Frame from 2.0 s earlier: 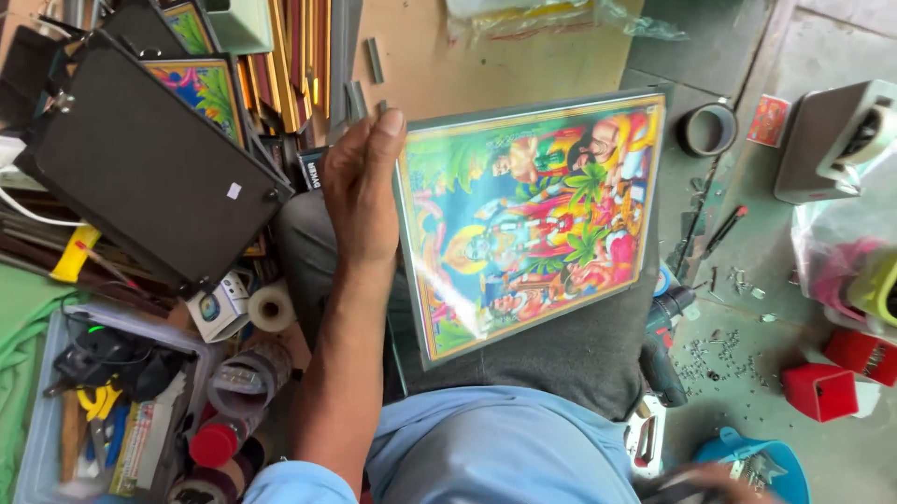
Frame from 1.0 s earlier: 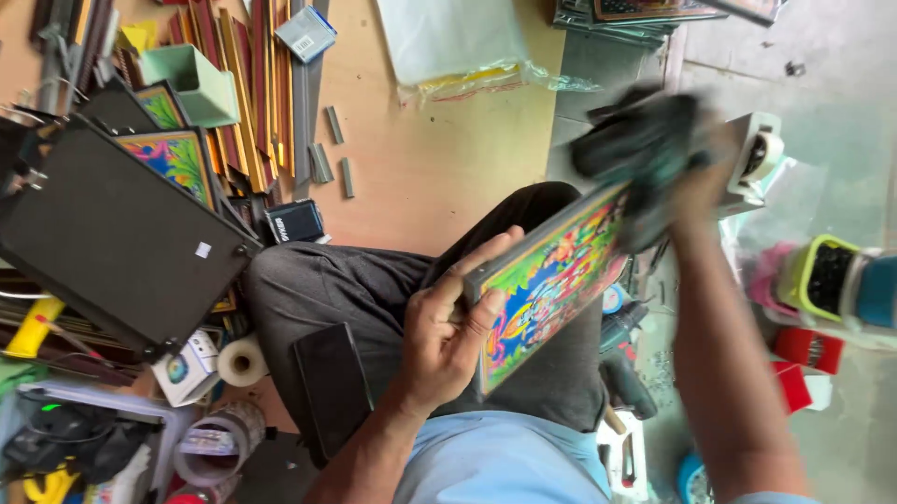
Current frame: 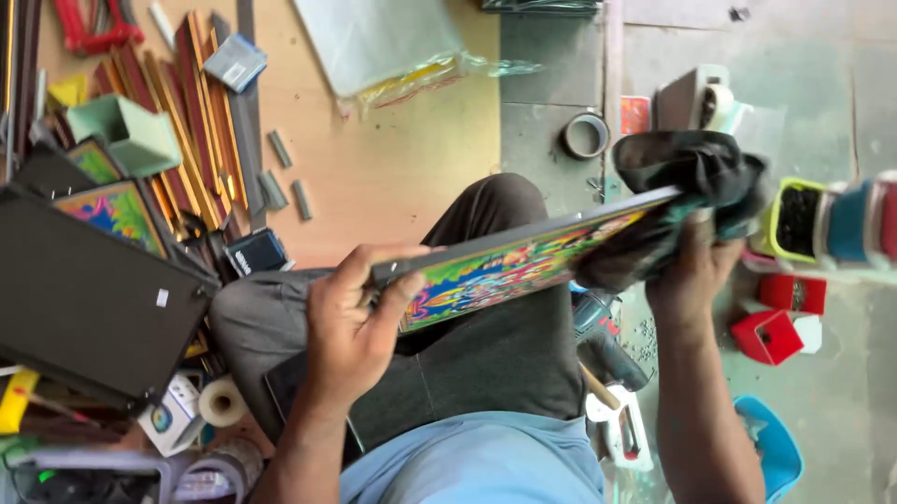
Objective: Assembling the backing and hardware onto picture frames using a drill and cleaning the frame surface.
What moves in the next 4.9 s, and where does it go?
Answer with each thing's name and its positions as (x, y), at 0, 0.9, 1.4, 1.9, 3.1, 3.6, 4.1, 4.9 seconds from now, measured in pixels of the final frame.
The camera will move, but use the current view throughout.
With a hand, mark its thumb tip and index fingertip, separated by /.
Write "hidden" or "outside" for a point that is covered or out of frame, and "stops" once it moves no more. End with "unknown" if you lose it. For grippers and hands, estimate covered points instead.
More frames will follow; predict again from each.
picture frame with colorful print and black back: (519, 266) (605, 248) (528, 278) (516, 272) (468, 246) (397, 299) (523, 301) (395, 332)
dark cleaning rag: (680, 203) (800, 198) (665, 206) (694, 216) (648, 224) (641, 272) (547, 317) (412, 380)
left hand: (424, 279)/(426, 262) (507, 248)/(505, 218) (472, 280)/(466, 244) (416, 282)/(402, 255) (315, 243)/(301, 223) (531, 268)/(521, 250) (527, 264)/(517, 244) (278, 316)/(297, 264)
right hand: (736, 225)/(741, 202) (805, 202)/(824, 163) (664, 215)/(676, 200) (697, 227)/(728, 151) (678, 218)/(685, 189) (610, 297)/(651, 250) unknown

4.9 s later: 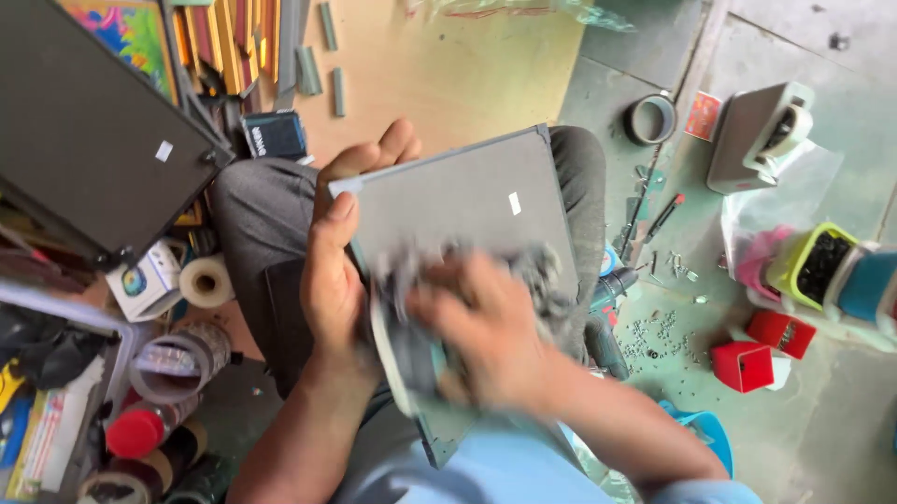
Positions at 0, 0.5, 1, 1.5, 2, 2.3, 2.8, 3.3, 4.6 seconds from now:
picture frame with colorful print and black back: (462, 259) (431, 279) (418, 275) (465, 304) (527, 276) (514, 270) (492, 264) (501, 257) (504, 254)
dark cleaning rag: (455, 315) (579, 205) (552, 282) (544, 454) (671, 400) (671, 400) (671, 400) (628, 394) (597, 459)
left hand: (339, 201)/(371, 146) (348, 199)/(341, 164) (307, 161)/(337, 141) (389, 156)/(401, 150) (471, 160)/(479, 162) (466, 169)/(463, 166) (583, 278)/(598, 197) (575, 272)/(587, 194) (566, 266)/(579, 192)
right hand: (448, 348)/(426, 287) (577, 225)/(585, 199) (570, 296)/(582, 272) (545, 495)/(538, 470) (634, 369)/(624, 342) (608, 300)/(629, 275) (594, 315)/(613, 288) (594, 422)/(640, 393) (697, 433)/(700, 430)

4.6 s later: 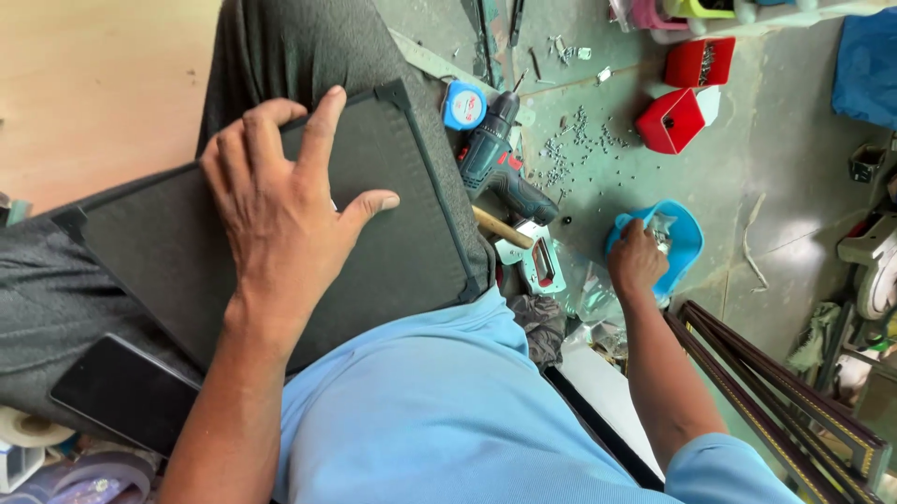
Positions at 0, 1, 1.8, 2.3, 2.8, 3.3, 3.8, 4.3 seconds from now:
picture frame with colorful print and black back: (294, 238) (290, 254) (301, 268) (279, 287) (278, 290) (273, 267) (273, 266) (279, 279)
small round black bumper foot: hidden hidden hidden (397, 137) (387, 132) (371, 133) stops
left hand: (391, 196)/(338, 96) (397, 203)/(340, 98) (389, 225)/(313, 113) (390, 193)/(342, 111) (371, 166)/(349, 127) (371, 157)/(349, 116) (369, 160)/(348, 117) (376, 160)/(346, 113)
right hand: (625, 237)/(627, 233) (729, 8)/(723, 2) unknown

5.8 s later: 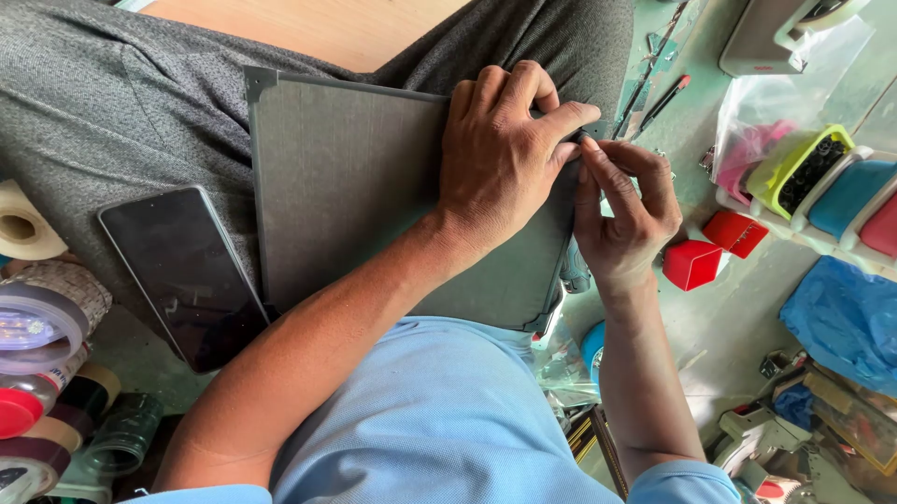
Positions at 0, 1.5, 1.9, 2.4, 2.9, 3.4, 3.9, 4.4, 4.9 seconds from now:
cordless drill: (575, 266) (729, 252) (755, 237) (732, 209) (720, 210) (713, 197) (710, 198) (704, 199) (717, 238)
left hand: (572, 151)/(590, 111) (571, 149)/(589, 125) (563, 139)/(578, 130) (559, 123)/(566, 132) (554, 124)/(561, 128) (560, 120)/(562, 128) (557, 127)/(564, 131) (558, 126)/(571, 124) (568, 139)/(582, 123)
right hand: (587, 161)/(591, 141) (663, 267)/(677, 244) (732, 268)/(752, 243) (725, 247)/(734, 208) (729, 248)/(740, 199) (727, 249)/(738, 195) (721, 252)/(734, 197) (712, 246)/(730, 200) (669, 252)/(686, 209)

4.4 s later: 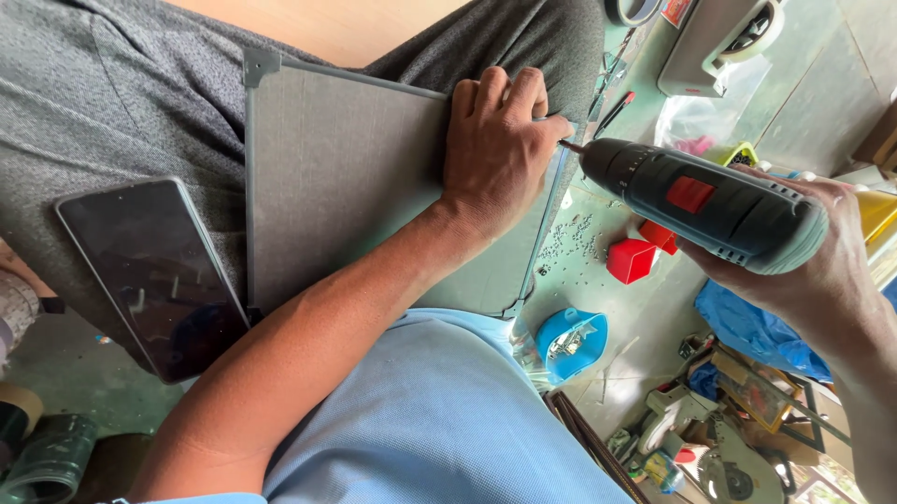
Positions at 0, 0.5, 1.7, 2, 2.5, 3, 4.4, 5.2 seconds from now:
picture frame with colorful print and black back: (395, 189) (408, 205) (476, 196) (461, 203) (481, 191) (460, 212) (468, 226) (449, 222)
cordless drill: (698, 203) (678, 237) (513, 338) stops
small round black bumper foot: hidden (574, 142) (407, 40) (393, 56) stops
left hand: (550, 133)/(562, 132) (559, 145)/(574, 131) (426, 55)/outside (561, 135)/(600, 46) (576, 142)/(606, 59) (579, 145)/(604, 64) (577, 168)/(605, 90) (567, 140)/(594, 93)
right hand: (685, 246)/(699, 205) (631, 253)/(648, 214) (560, 207)/(580, 171) (541, 213)/(572, 177) (742, 193)/(747, 179) unknown

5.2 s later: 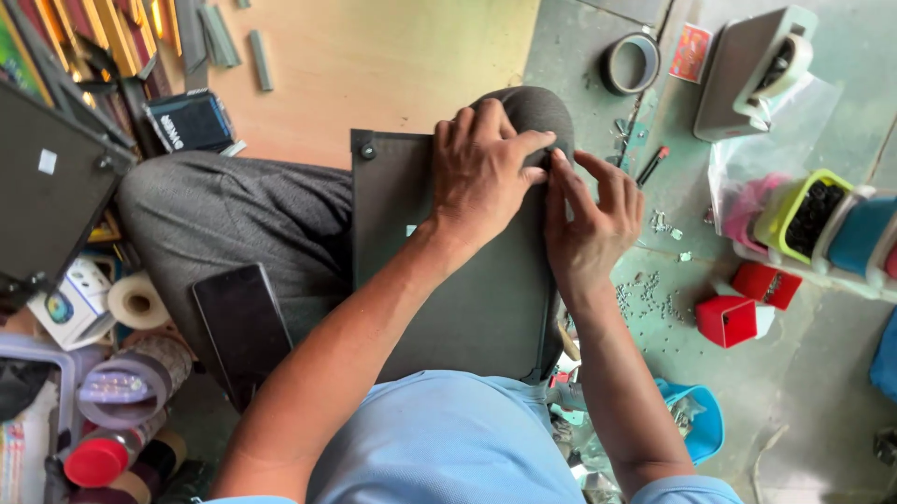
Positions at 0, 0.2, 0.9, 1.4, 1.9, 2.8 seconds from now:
picture frame with colorful print and black back: (451, 259) (460, 262) (475, 243) (468, 238) (471, 248) (475, 261)
left hand: (541, 177)/(547, 136) (544, 170)/(550, 132) (549, 166)/(555, 127) (545, 162)/(549, 123) (548, 166)/(554, 127) (557, 177)/(566, 126)
right hand: (554, 174)/(556, 153) (571, 176)/(576, 146) (639, 287)/(641, 286) (623, 285)/(627, 284) (684, 234)/(689, 227) (687, 195)/(688, 187)

